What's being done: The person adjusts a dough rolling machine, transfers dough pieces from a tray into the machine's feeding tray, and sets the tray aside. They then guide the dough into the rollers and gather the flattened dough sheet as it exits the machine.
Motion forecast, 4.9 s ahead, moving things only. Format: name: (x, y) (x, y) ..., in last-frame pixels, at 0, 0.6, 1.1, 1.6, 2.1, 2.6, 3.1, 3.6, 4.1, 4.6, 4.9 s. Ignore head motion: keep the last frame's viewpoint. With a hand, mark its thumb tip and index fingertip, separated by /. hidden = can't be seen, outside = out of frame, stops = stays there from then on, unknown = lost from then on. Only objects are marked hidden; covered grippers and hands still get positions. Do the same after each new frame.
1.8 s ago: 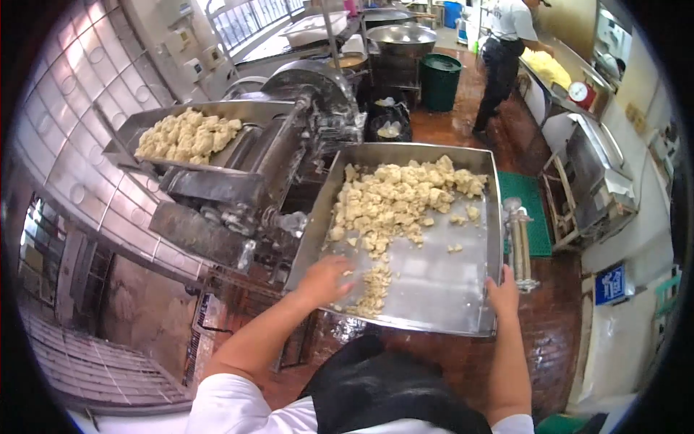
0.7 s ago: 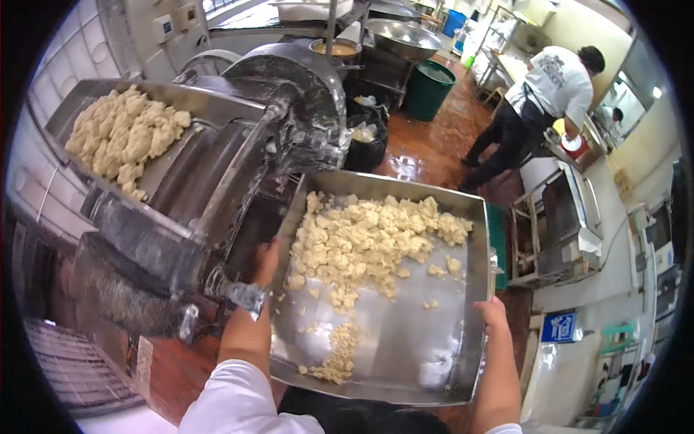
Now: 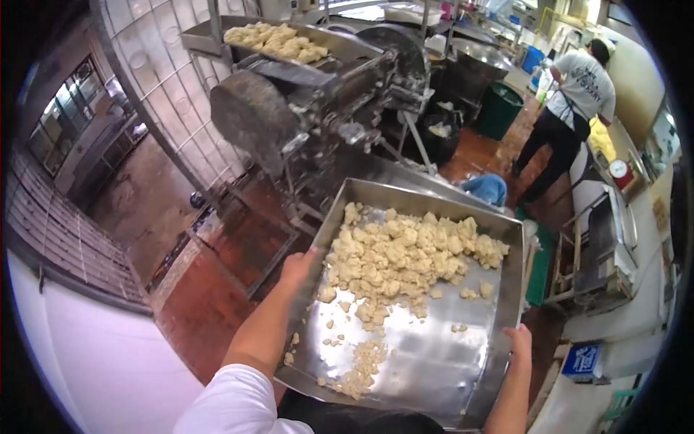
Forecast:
square steel tray with dough crumbs: (407, 304) (286, 323) (258, 292) (242, 261) (234, 246) (238, 247) (247, 263) (250, 251) stops
left hand: (313, 250)/(305, 264) (229, 294)/(235, 302) (213, 292)/(220, 301) (215, 287)/(222, 297) (215, 284)/(222, 292) (214, 281)/(225, 291) (211, 307)/(212, 307) (279, 301)/(273, 307) (327, 323)/(322, 319) (431, 213)/(435, 196) (346, 70)/(337, 60)
right hand: (505, 330)/(507, 327) (389, 345)/(392, 340) (320, 267)/(321, 261) (296, 225)/(304, 230) (300, 275)/(304, 263) (293, 286)/(301, 279) (318, 378)/(332, 375) (386, 390)/(385, 392) (433, 379)/(430, 381) (437, 371)/(441, 365) (465, 343)/(460, 347)

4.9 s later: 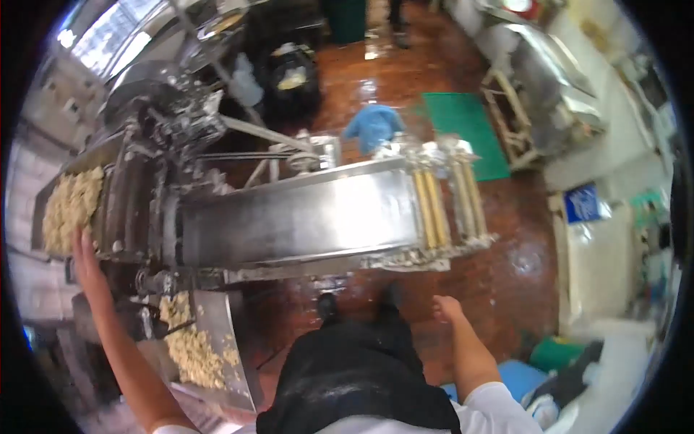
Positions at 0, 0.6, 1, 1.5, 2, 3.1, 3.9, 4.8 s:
white spoked flywheel: (81, 132) (81, 132) (81, 132) (81, 132) (81, 132) (122, 114) (109, 126) (109, 126)
left hand: (80, 238)/(76, 223) (74, 237)/(71, 238) (72, 240)/(69, 241) (78, 240)/(74, 229) (92, 237)/(75, 217) (109, 219)/(79, 212) (102, 220)/(73, 214) (68, 181)/(65, 194)
right hand: (435, 297)/(433, 302) (446, 257)/(446, 263) (444, 259)/(448, 262) (412, 270)/(414, 272) (216, 68)/(220, 74) (154, 119)/(159, 110) (287, 166)/(291, 164) (350, 236)/(364, 240)

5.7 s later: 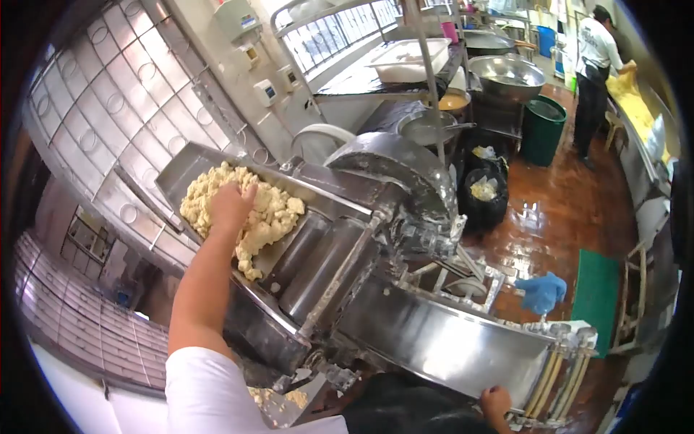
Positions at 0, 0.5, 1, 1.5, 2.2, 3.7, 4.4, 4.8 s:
left hand: (255, 185)/(239, 193) (273, 185)/(253, 187) (293, 220)/(270, 216) (304, 221)/(297, 222) (318, 224)/(310, 234) (308, 243)/(303, 243) (240, 217)/(229, 220) (249, 218)/(237, 219)

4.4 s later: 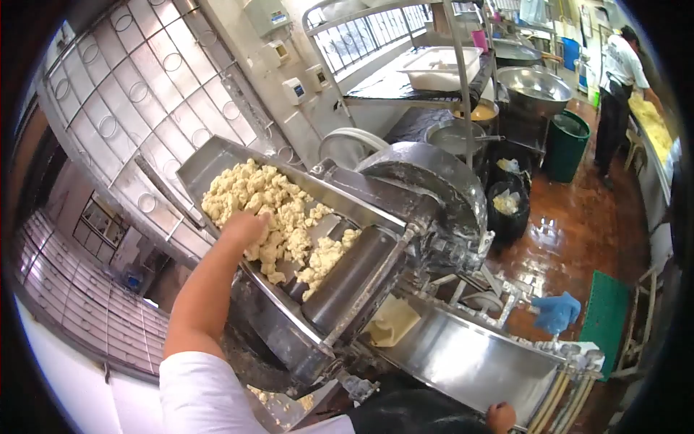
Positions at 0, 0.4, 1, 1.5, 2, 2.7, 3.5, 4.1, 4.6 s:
heap of dough chunks: (269, 214) (270, 215) (274, 218) (274, 216) (269, 202) (268, 204) (274, 210) (270, 210) (258, 202)
flattened dough sheet: (391, 321) (391, 321) (391, 321) (391, 321) (401, 300) (403, 309) (424, 305) (464, 332) (501, 335)
left hand: (266, 217)/(253, 220) (275, 220)/(262, 219) (317, 228)/(295, 226) (336, 229)/(321, 236) (342, 228)/(330, 237) (345, 223)/(328, 229) (340, 212)/(328, 221) (346, 222)/(337, 230) (324, 194)/(318, 206)
right hand: (491, 405)/(497, 408) (494, 407)/(498, 410) (494, 407)/(498, 409) (495, 393)/(496, 395) (381, 269)/(359, 274) (407, 270)/(375, 271) (418, 322)/(417, 319) (466, 357)/(464, 352) (484, 356)/(490, 351)

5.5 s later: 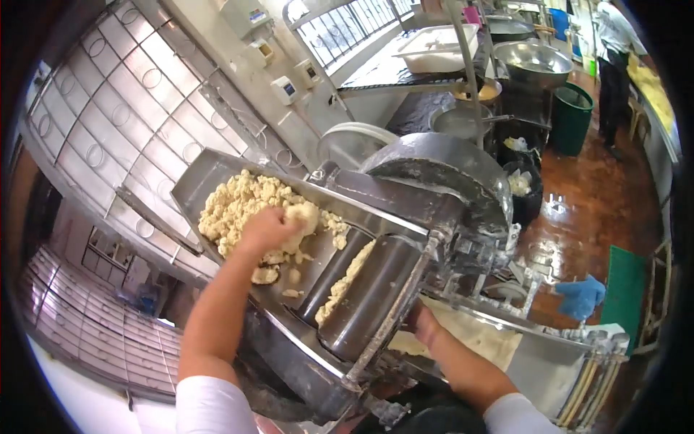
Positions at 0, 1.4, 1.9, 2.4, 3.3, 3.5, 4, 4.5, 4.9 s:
heap of dough chunks: (255, 217) (282, 239) (279, 231) (287, 237) (274, 224) (262, 223) (282, 220) (281, 231) (286, 239)
flattened dough sheet: hidden (444, 340) (461, 351) (481, 347) stops
flattened dough sheet: hidden hidden hidden hidden hidden hidden hidden (426, 349) (467, 370)
left hand: (299, 226)/(280, 224) (348, 225)/(330, 212) (365, 231)/(356, 236) (333, 228)/(317, 240) (356, 228)/(346, 238) (354, 220)/(343, 233) (262, 172)/(246, 175) (304, 211)/(281, 209) (320, 226)/(296, 223)
right hand: (409, 296)/(396, 303) (460, 330)/(449, 328) (490, 352)/(487, 346) (531, 372)/(532, 368) (404, 291)/(381, 298) (387, 277)/(363, 283) (419, 277)/(392, 277) (453, 302)/(427, 301) (502, 325)/(469, 322)

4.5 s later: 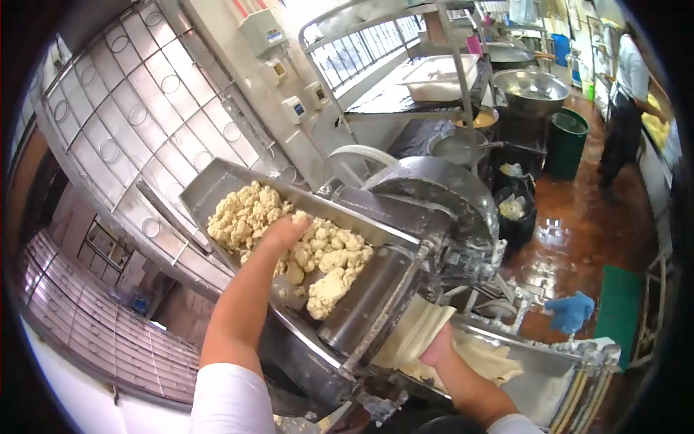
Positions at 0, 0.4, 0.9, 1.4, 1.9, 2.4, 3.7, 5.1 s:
heap of dough chunks: (287, 239) (292, 245) (292, 247) (301, 247) (291, 246) (286, 242) (288, 249) (281, 231)
flattened dough sheet: (415, 336) (452, 354) (459, 355) (473, 353) (473, 353) (473, 353) (473, 353) hidden
flattened dough sheet: hidden hidden hidden hidden hidden hidden (407, 329) (446, 351)
left hand: (310, 221)/(288, 219) (324, 234)/(302, 232) (356, 260)/(342, 269) (323, 212)/(311, 221) (339, 247)/(327, 248) (349, 248)/(341, 250) (300, 244)/(286, 252) (359, 232)/(325, 220)
right hand: (443, 311)/(418, 310) (489, 333)/(458, 331) (480, 372)/(483, 364) (540, 387)/(540, 386) (526, 374)/(524, 374) (493, 359)/(490, 359) (413, 315)/(402, 321) (502, 376)/(500, 375)

